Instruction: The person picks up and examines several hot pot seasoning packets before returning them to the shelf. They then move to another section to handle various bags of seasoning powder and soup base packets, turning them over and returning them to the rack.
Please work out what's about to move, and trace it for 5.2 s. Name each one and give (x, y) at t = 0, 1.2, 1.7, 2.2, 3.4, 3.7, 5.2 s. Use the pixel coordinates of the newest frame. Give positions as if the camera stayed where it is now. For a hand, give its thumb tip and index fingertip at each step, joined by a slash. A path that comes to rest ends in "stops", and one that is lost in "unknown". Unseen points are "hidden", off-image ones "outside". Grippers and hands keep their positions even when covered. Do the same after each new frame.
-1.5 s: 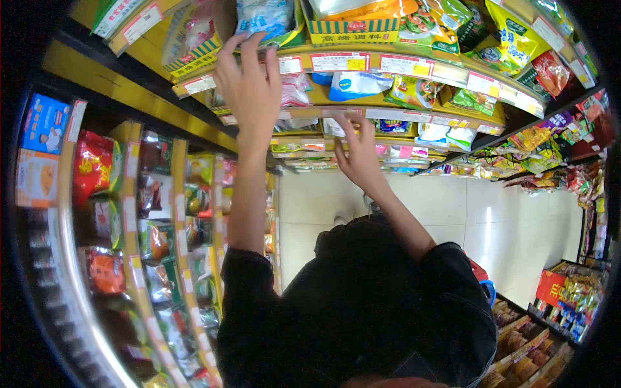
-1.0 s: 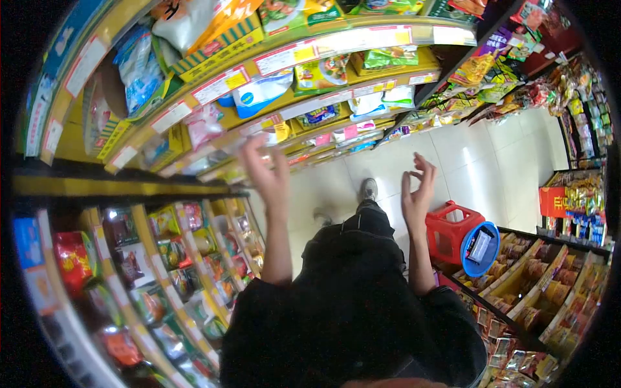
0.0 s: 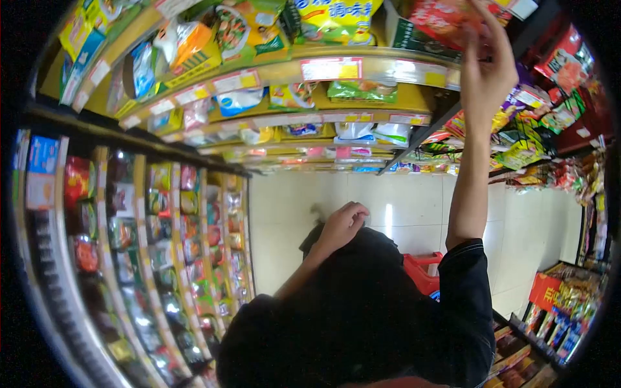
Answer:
red seasoning packet: (449, 21) (315, 176) (309, 133) (375, 89) (363, 88) stops
green and yellow seasoning bag: (362, 92) (345, 90) (392, 126) (460, 36) (432, 10) (443, 18) (443, 18)
green and yellow seasoning bag: (293, 95) (293, 95) (293, 95) (293, 95) (293, 95) (293, 95) (289, 132)
left hand: (362, 216)/(364, 213) (306, 188)/(303, 170) (296, 147)/(291, 131) (371, 71)/(364, 60) (353, 109)/(354, 82) (292, 107)/(283, 91) (244, 141)/(240, 138)
right hand: (468, 27)/(480, 3) (354, 87)/(384, 69) (399, 149)/(410, 137) (490, 55)/(497, 45) (453, 21)/outside (456, 70)/(461, 43) (343, 147)/(337, 134)

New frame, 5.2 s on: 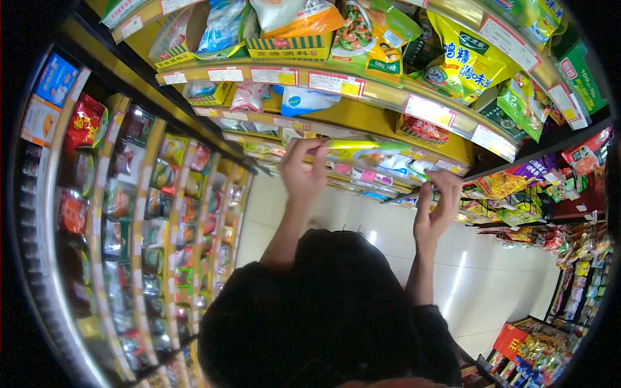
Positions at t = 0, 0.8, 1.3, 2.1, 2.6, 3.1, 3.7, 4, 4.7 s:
green and yellow seasoning bag: (364, 152) (226, 112) (233, 34) (301, 15) (301, 15) (301, 15) (301, 15) hidden hidden
white and orange seasoning bag: (296, 16) (302, 15) (324, 19) (368, 123) (357, 118) (373, 122) (373, 122) (373, 122) hidden
left hand: (323, 147)/(319, 143) (190, 143)/(189, 135) (192, 48)/(199, 44) (280, 17)/outside (320, 147)/(326, 137) (366, 169)/(378, 148) (456, 285)/(457, 279) (474, 293)/(476, 285) (528, 290)/(529, 286)
right hand: (427, 185)/(428, 173) (314, 9)/(342, 2) outside (388, 123)/(392, 119) (371, 124)/(396, 113) (396, 223)/(411, 209) (446, 295)/(454, 287) (466, 298)/(477, 295) (523, 290)/(525, 290)

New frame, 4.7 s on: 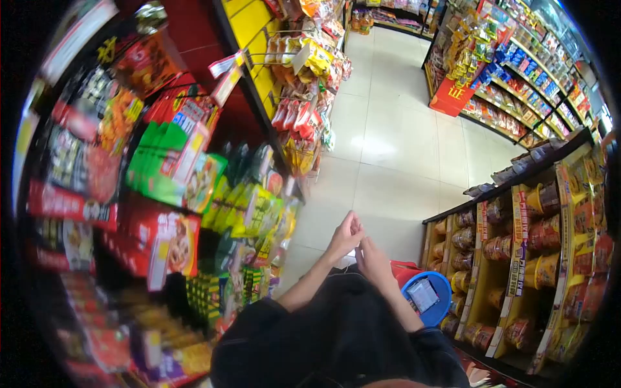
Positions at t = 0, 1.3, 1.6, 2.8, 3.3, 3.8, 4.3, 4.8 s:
yellow chicken soup base pouch: hidden (314, 69) (314, 69) (314, 69) (314, 69) (317, 65) (343, 57) (323, 89)
left hand: (363, 227)/(356, 225) (393, 67)/(390, 66) (355, 29)/(354, 26) (341, 75)/(331, 81) (316, 12)/(306, 10) (322, 65)/(304, 74) (341, 58)/(328, 59) (310, 91)/(293, 96)
right hand: (357, 251)/(360, 241) (394, 77)/(386, 63) (373, 36)/(365, 28) (370, 56)/(367, 57) (371, 63)/(368, 64) (367, 73)/(364, 74) (365, 74)/(361, 75) (365, 83)/(361, 85)

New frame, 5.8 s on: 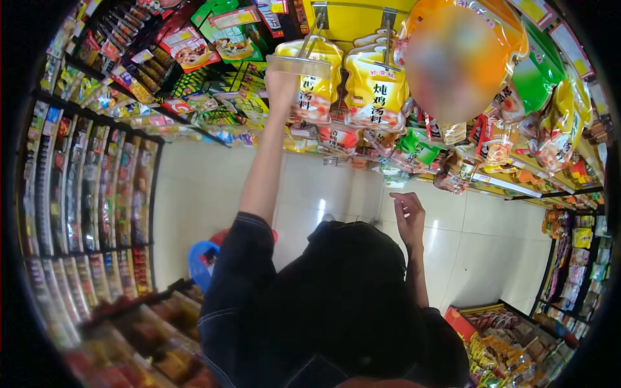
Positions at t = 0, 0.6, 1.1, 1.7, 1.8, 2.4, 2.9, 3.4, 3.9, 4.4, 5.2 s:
yellow chicken soup base pouch: (310, 82) (319, 51) (319, 51) (319, 51) (319, 51) (319, 51) (319, 51) (319, 51) (319, 51) (319, 51) hidden
yellow chicken soup base pouch: (376, 92) (376, 92) (380, 116) (387, 118) (383, 118) (350, 134) (298, 111) (308, 106) (313, 106) (315, 83) (336, 68)
orange soup base pouch: (461, 56) (461, 56) (461, 56) (461, 56) (461, 56) (461, 56) (461, 56) (461, 56) (461, 56) (461, 42) (468, 68)
left hand: (299, 60)/(292, 56) (324, 84)/(303, 73) (355, 100)/(351, 94) (346, 90)/(338, 68) (353, 85)/(346, 64) (351, 95)/(350, 94) (301, 69)/(301, 63) (305, 65)/(302, 61) (306, 67)/(302, 64) (311, 42)/(302, 37) (339, 132)/(335, 124)
right hand: (398, 201)/(393, 195) (391, 138)/(410, 113) (376, 141)/(397, 117) (377, 139)/(406, 114) (377, 140)/(407, 114) (359, 156)/(381, 129) (372, 163)/(371, 147) (391, 182)/(388, 173) (420, 169)/(420, 158) (480, 89)/(515, 73) (524, 95)/(526, 67)

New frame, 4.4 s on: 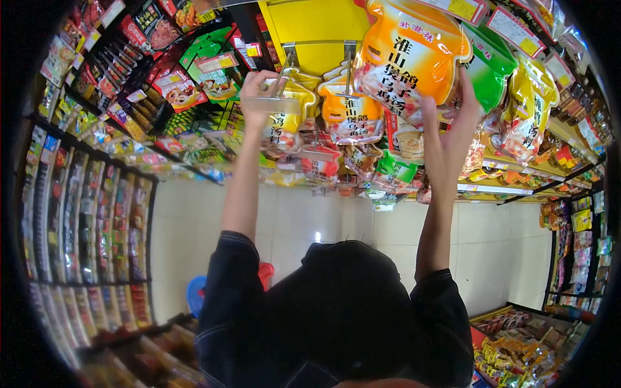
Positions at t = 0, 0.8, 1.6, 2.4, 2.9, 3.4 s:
yellow chicken soup base pouch: (285, 118) (300, 104) stops
orange soup base pouch: (409, 60) (417, 83) (354, 147) (346, 133) (353, 136) (353, 134)
left hand: (284, 81)/(276, 77) (314, 161)/(310, 154) (343, 114)/(334, 108) (340, 101)/(332, 98) (337, 102)/(329, 99) (337, 98)/(331, 91)
right hand: (427, 99)/(460, 76) (465, 93)/(469, 67) (371, 164)/(378, 146) (400, 197)/(398, 186) (400, 206)/(397, 198) (404, 207)/(401, 200)

